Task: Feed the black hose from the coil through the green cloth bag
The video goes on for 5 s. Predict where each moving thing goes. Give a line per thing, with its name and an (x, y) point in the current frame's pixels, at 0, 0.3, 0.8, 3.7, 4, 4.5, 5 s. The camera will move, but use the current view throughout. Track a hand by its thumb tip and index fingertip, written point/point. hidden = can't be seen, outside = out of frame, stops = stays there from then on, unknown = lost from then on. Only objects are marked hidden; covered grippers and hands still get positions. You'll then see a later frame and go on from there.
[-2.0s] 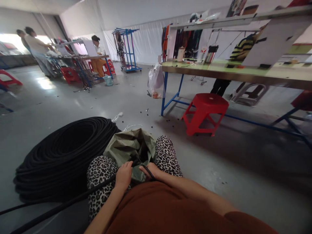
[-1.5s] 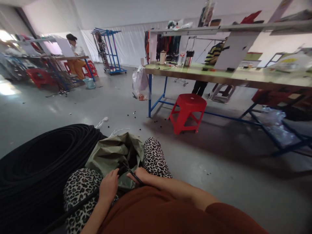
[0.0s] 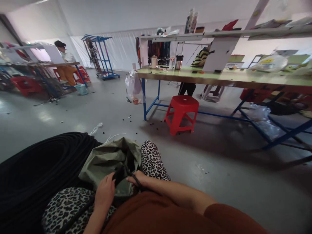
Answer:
black hose: (90, 203) (87, 206) (89, 203) (85, 209) (86, 207) (87, 205) (89, 203)
right hand: (126, 181)/(130, 184) (127, 181)/(131, 184) (127, 183)/(132, 187) (127, 176)/(132, 180) (128, 175)/(134, 179) (126, 175)/(131, 179) (128, 173)/(131, 178)

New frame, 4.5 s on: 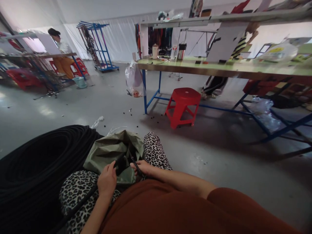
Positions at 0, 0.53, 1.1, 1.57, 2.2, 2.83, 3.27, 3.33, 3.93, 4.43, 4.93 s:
black hose: (93, 191) (94, 189) (118, 160) (94, 187) (94, 188) (96, 189) stops
right hand: (128, 165)/(133, 169) (130, 163)/(133, 167) (129, 164)/(133, 169) (130, 165)/(134, 171) (128, 168)/(134, 174) (126, 168)/(133, 173) (127, 171)/(134, 176) (128, 171)/(134, 176) (132, 172)/(135, 174) stops

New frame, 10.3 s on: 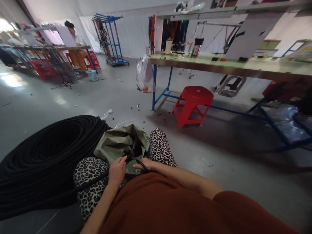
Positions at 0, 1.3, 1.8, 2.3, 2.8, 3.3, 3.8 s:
right hand: (133, 168)/(140, 171) (137, 164)/(141, 168) stops

